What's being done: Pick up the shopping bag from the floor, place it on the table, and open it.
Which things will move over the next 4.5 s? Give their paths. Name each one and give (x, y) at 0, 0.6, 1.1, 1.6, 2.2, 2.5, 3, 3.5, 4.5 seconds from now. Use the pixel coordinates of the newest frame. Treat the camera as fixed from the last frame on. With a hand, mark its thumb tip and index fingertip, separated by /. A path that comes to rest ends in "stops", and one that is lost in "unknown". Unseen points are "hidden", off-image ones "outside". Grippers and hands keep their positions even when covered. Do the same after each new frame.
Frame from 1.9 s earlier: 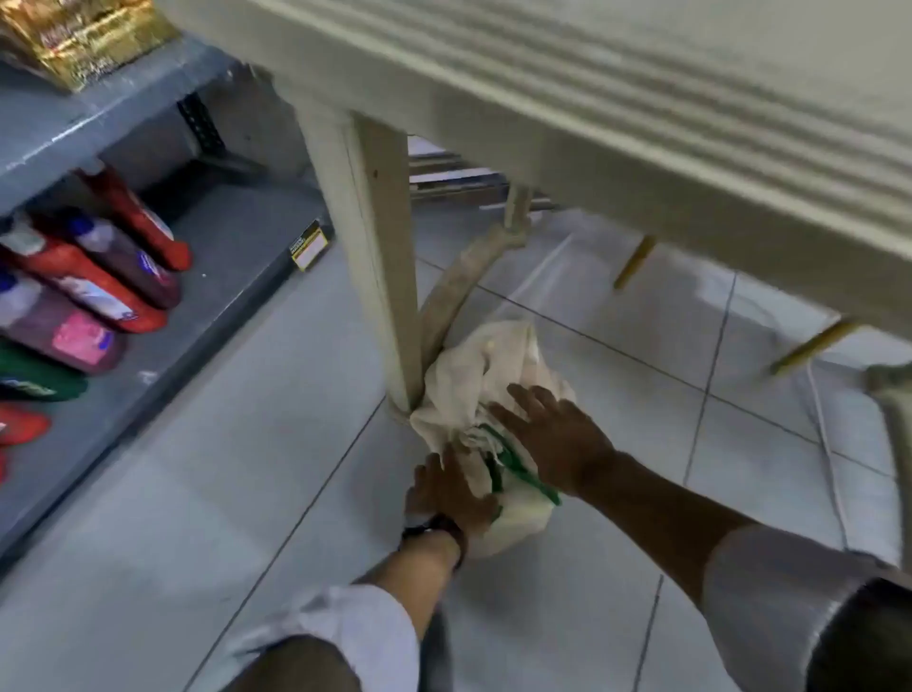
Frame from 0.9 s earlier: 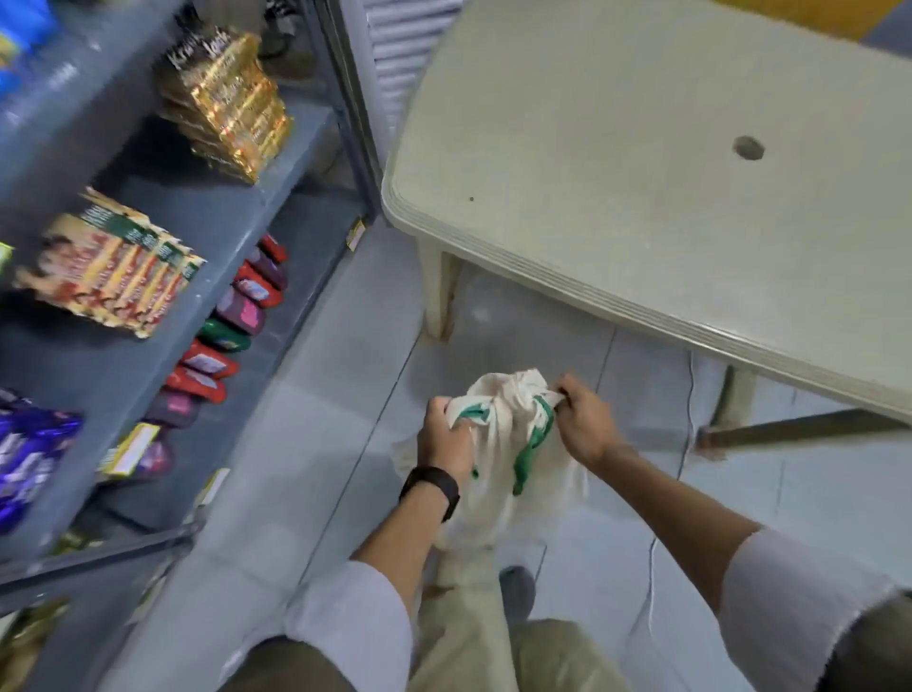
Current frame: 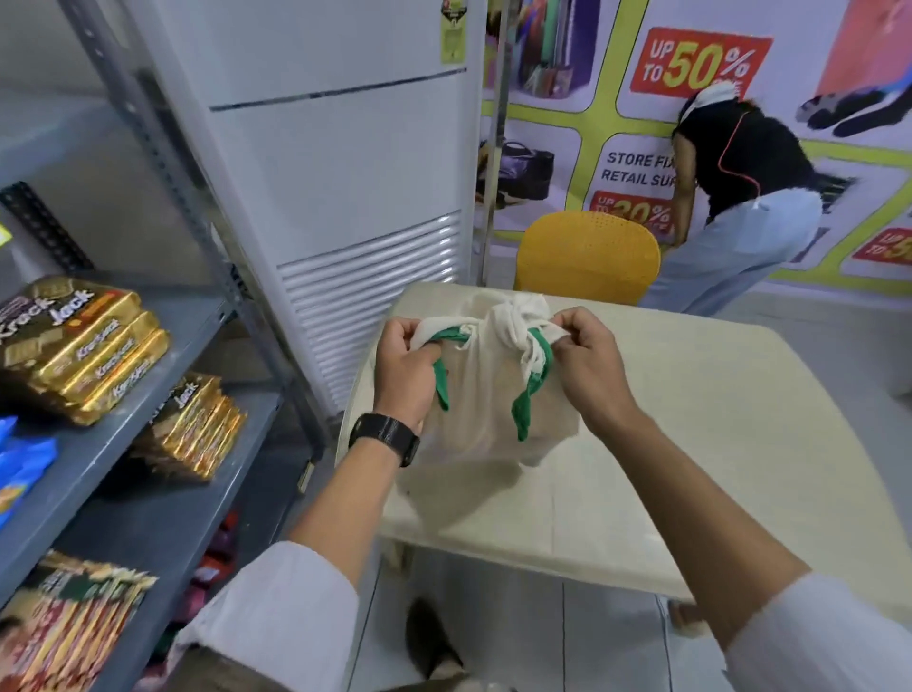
cream cloth bag with green handles: (494, 382) (445, 379) (439, 373) (453, 371) (461, 374) (464, 376) (460, 381) (460, 399) (469, 371)
left hand: (432, 349)/(430, 333) (412, 365)/(410, 364) (447, 371)/(444, 373) (468, 362)/(461, 378) (465, 374)/(434, 368) (444, 389)/(452, 396) (438, 404)/(407, 408) (415, 475)/(407, 481) (397, 330)/(384, 329)
right hand: (556, 341)/(544, 338) (498, 342)/(487, 340) (471, 343)/(444, 329) (491, 329)/(481, 333) (517, 346)/(488, 325) (526, 328)/(518, 328) (514, 363)/(495, 346) (578, 399)/(569, 394) (501, 292)/(490, 287)

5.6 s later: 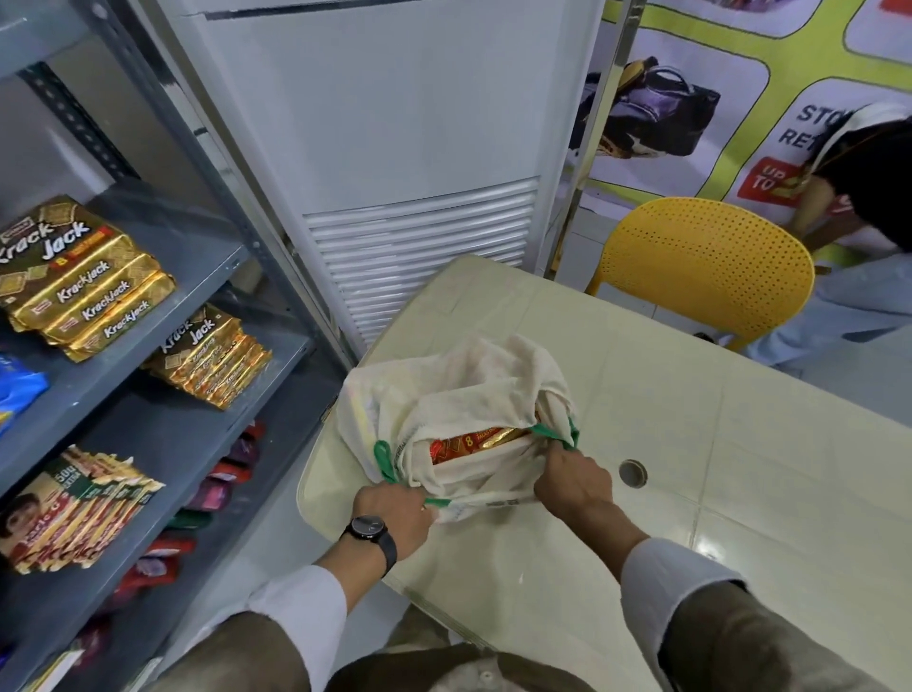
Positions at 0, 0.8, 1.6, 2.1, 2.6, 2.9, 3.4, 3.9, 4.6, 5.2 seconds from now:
cream cloth bag with green handles: (456, 421) (465, 423) (462, 422) (466, 427) (433, 424) (413, 422) (405, 431) (423, 445) (453, 443) (458, 438)
left hand: (434, 502)/(421, 503) (420, 369)/(428, 374) (412, 334)/(407, 311) (461, 394)/(452, 384) (423, 376)/(394, 393) (390, 388)/(369, 384) (319, 380)/(320, 369) (342, 406)/(344, 415) (362, 392)/(360, 395) (439, 354)/(447, 354)
right hand: (546, 479)/(550, 463) (536, 358)/(554, 346) (562, 342)/(571, 340) (567, 414)/(583, 431) (450, 489)/(468, 464) (399, 477)/(411, 472) (355, 480)/(359, 474) (373, 505)/(359, 483) (416, 540)/(410, 482) (470, 480)/(476, 459)

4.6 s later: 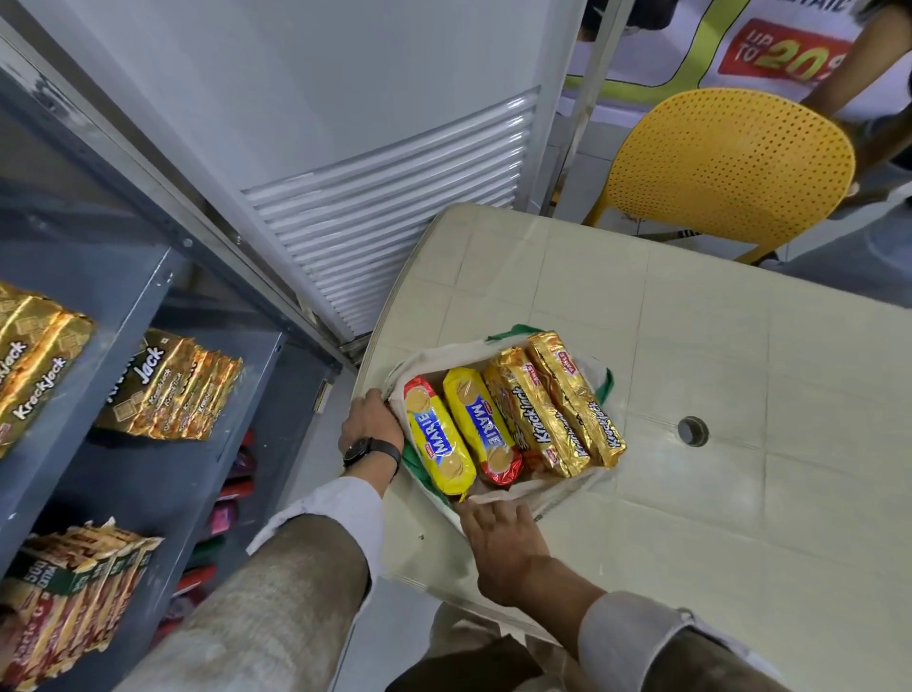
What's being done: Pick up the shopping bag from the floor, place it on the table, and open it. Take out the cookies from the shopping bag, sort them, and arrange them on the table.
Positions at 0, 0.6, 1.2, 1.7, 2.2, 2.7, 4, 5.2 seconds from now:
gold KrackJack biscuit pack: (536, 412) (536, 412) (569, 415) (856, 502) (840, 535) (820, 518) (876, 464) (876, 464)
yellow Marie biscuit pack: (436, 437) (436, 437) (436, 437) (436, 437) (436, 437) (436, 437) (436, 437) (456, 433)
left hand: (379, 407)/(376, 407) (482, 359)/(485, 352) (550, 320)/(558, 343) (870, 410)/(879, 436) outside/(866, 492) (839, 502)/(820, 522) (415, 442)/(414, 429) (397, 408)/(407, 414)
right hand: (489, 565)/(463, 498) (549, 502)/(548, 473) (595, 523)/(592, 482) outside outside/(896, 575) outside/(904, 526) (499, 496)/(490, 486) (483, 472)/(494, 452)

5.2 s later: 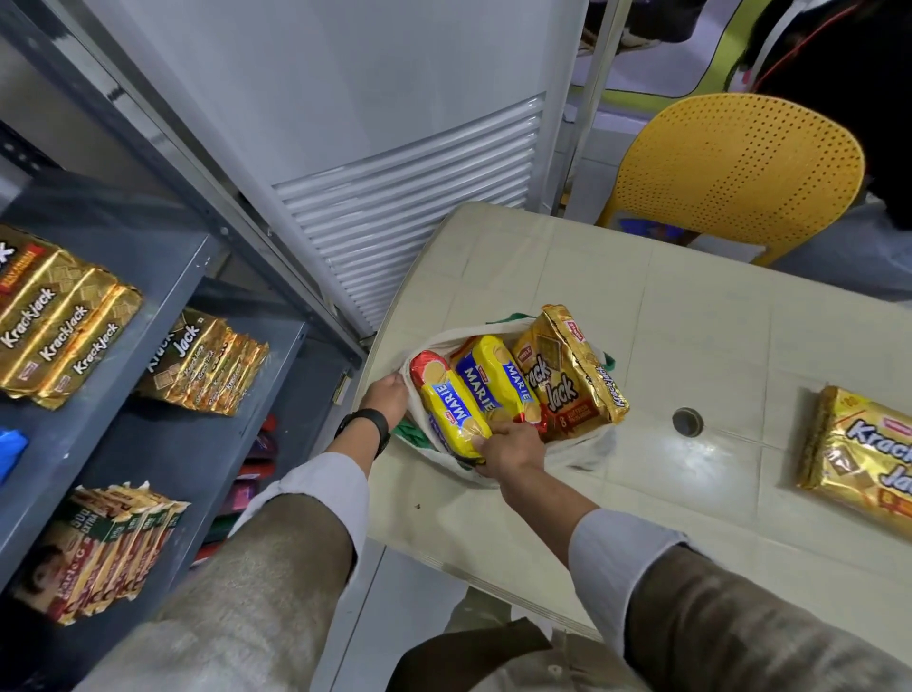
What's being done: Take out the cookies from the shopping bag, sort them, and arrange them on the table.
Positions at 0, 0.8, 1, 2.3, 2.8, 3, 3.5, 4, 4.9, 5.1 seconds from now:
cream cloth bag with green handles: (499, 411) (484, 400) stops
yellow Marie biscuit pack: (452, 407) (477, 381) (479, 383) (829, 579) (819, 580) (834, 581) stops
yellow Marie biscuit pack: (502, 382) (502, 382) (502, 382) (502, 382) (502, 382) (502, 382) (500, 388) (499, 395) (735, 496) (725, 495)
left hand: (399, 382)/(409, 390) (468, 405)/(473, 420) (473, 411)/(467, 419) (845, 545)/(806, 538) (777, 510)/(774, 508) (645, 441)/(652, 441) (469, 415)/(486, 422) (463, 415)/(502, 433) (807, 411)/(761, 430) (771, 423)/(740, 430)
right hand: (475, 444)/(488, 429) (504, 439)/(498, 426) (533, 365)/(540, 352) outside outside (789, 491)/(779, 458) (528, 388)/(515, 357) (489, 368)/(483, 339) (739, 542)/(719, 534) (740, 545)/(717, 537)

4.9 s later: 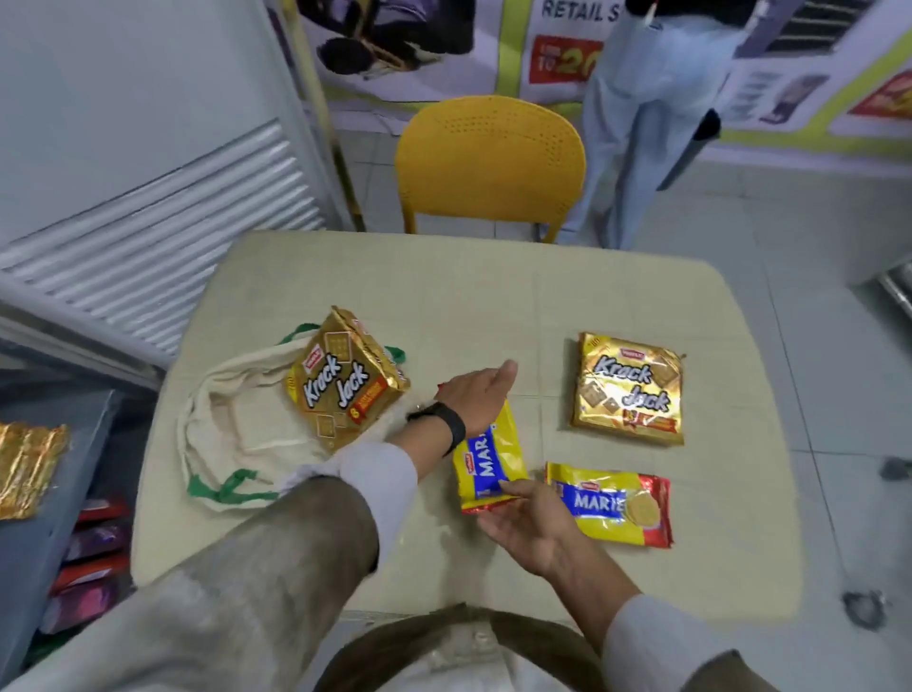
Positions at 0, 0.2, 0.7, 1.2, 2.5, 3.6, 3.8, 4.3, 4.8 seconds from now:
cream cloth bag with green handles: (278, 421) (278, 421) (278, 421) (278, 421) (278, 421) (278, 421) (300, 419) (313, 434) (335, 387)
gold KrackJack biscuit pack: (345, 380) (345, 380) (345, 380) (345, 380) (448, 430) (473, 526) stops
yellow Marie biscuit pack: (484, 454) (484, 455) (482, 444) (486, 382) (497, 380) stops
left hand: (511, 364)/(502, 388) (505, 380)/(500, 391) (453, 475)/(500, 494) (458, 385)/(464, 384) (374, 429)/(396, 416) (327, 458)/(334, 454) (296, 439)/(299, 428) (276, 369)/(272, 331) (265, 318)/(253, 289)
right hand: (493, 494)/(485, 491) (504, 495)/(491, 494) (478, 388)/(483, 387) (522, 383)/(527, 383) (479, 483)/(488, 445) (431, 473)/(425, 456) (366, 439)/(361, 421) (372, 386)/(363, 376) (370, 315)/(373, 297)

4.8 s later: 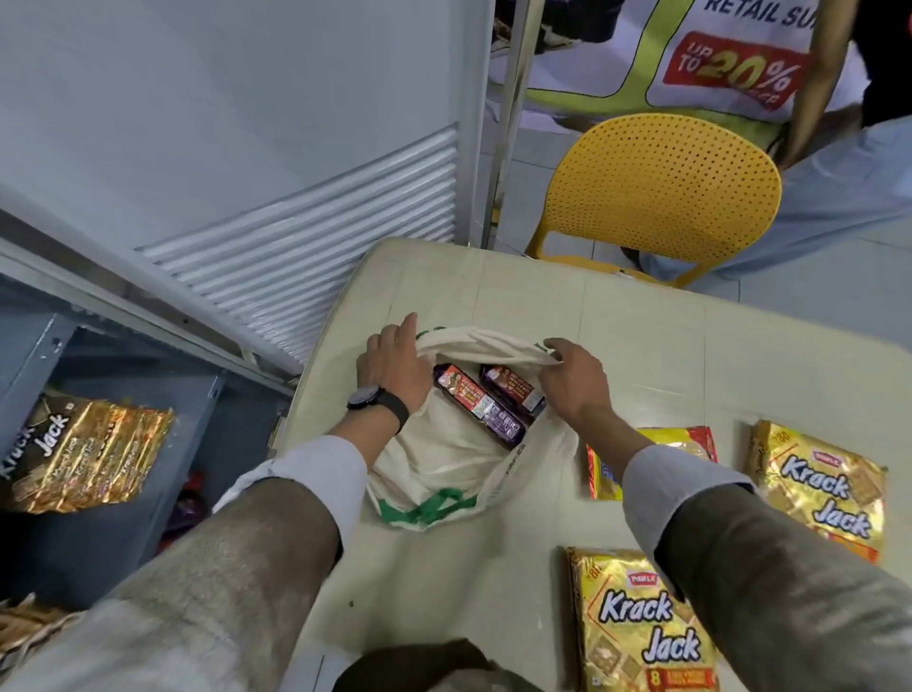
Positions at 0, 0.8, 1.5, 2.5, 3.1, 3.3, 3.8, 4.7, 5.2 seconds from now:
cream cloth bag with green handles: (463, 425) (446, 427) (439, 422) (441, 421) (439, 427) (428, 426) (421, 418) (437, 428) (441, 435)
purple cookie pack: (479, 404) (461, 390) (463, 426) (484, 603) stops
purple cookie pack: (513, 390) (513, 390) hidden hidden (482, 418) (464, 439) (509, 459) (542, 545) (526, 549)
left hand: (427, 358)/(414, 320) (397, 509)/(362, 477) (395, 509)/(359, 474) (394, 509)/(359, 473) (395, 509)/(360, 473) (395, 511)/(361, 475) (394, 513)/(359, 477) (392, 510)/(360, 473) (379, 426)/(342, 411)
right hand: (546, 373)/(544, 350) (472, 417)/(478, 397) (501, 459)/(492, 428) (490, 437)/(481, 415) (508, 439)/(494, 402) (491, 454)/(468, 421) (491, 506)/(513, 447) (541, 559)/(517, 527) (492, 456)/(517, 432)

